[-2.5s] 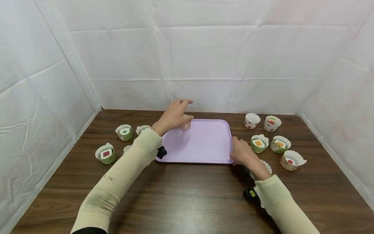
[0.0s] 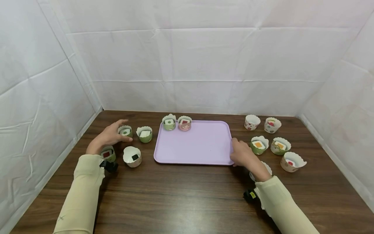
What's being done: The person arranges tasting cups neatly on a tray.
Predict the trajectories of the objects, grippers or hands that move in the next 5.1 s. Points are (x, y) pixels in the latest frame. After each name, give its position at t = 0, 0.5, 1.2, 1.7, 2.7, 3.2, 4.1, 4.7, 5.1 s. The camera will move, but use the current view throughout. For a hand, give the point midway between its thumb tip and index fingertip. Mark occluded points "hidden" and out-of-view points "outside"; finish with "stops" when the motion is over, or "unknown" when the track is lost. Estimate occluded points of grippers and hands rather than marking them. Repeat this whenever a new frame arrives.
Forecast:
green paper cup with green-dot sushi piece: (125, 133) (125, 133) (125, 133) (125, 129) (125, 120) (134, 118) (162, 118) (186, 118) (199, 120)
left hand: (134, 129) (132, 129) (132, 129) (132, 125) (132, 116) (141, 115) (169, 116) (191, 116) (203, 119)

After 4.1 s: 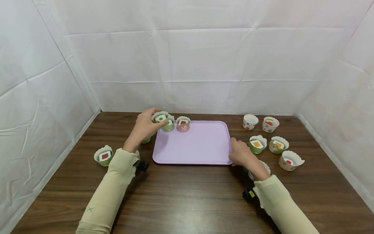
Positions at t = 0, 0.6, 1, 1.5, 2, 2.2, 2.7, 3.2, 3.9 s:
green paper cup with green-dot sushi piece: (161, 119) (184, 119) (197, 120) (202, 121) (201, 124) stops
left hand: (167, 116) (190, 116) (202, 119) (205, 120) (204, 122) (204, 122) (203, 122) (203, 123) (203, 119)

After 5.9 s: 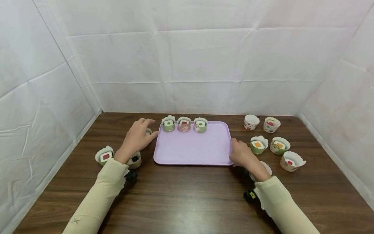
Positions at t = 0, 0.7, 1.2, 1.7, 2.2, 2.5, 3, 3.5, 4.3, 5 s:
green paper cup with white food piece: (147, 133) (147, 133) (145, 136) (143, 137) (142, 137) (142, 137) (142, 135) (144, 134) (146, 129) (163, 127)
left hand: (160, 126) (150, 131) (150, 132) (148, 133) (147, 133) (147, 133) (147, 131) (148, 129) (151, 126) (168, 124)

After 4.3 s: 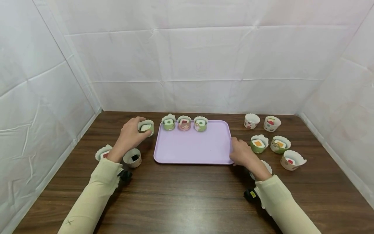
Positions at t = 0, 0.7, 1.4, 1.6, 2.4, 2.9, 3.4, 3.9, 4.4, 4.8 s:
green paper cup with white food piece: (146, 128) (163, 126) (190, 126) (197, 126) (214, 121) (219, 122) (217, 125) stops
left hand: (151, 125) (168, 123) (194, 123) (201, 123) (216, 119) (220, 121) (218, 124) (218, 120) stops

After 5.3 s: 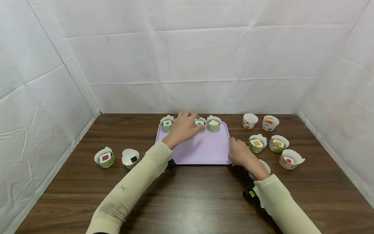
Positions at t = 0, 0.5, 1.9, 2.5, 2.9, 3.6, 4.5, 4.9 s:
green paper cup with red-square sushi piece: (105, 157) (105, 157) (105, 157) (105, 157) (105, 157) (105, 156) (109, 149) (113, 143)
left hand: (203, 122) (187, 127) (123, 133) (112, 150) (113, 154) (114, 154) (117, 146) (122, 139)

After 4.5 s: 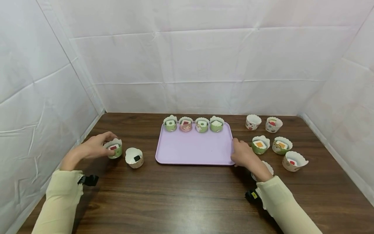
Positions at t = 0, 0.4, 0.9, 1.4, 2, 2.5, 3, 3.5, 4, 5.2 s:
green paper cup with red-square sushi piece: (113, 148) (117, 142) (127, 135) (144, 133) (164, 132) (169, 137) stops
left hand: (121, 145) (125, 139) (133, 132) (150, 130) (168, 130) (173, 134) stops

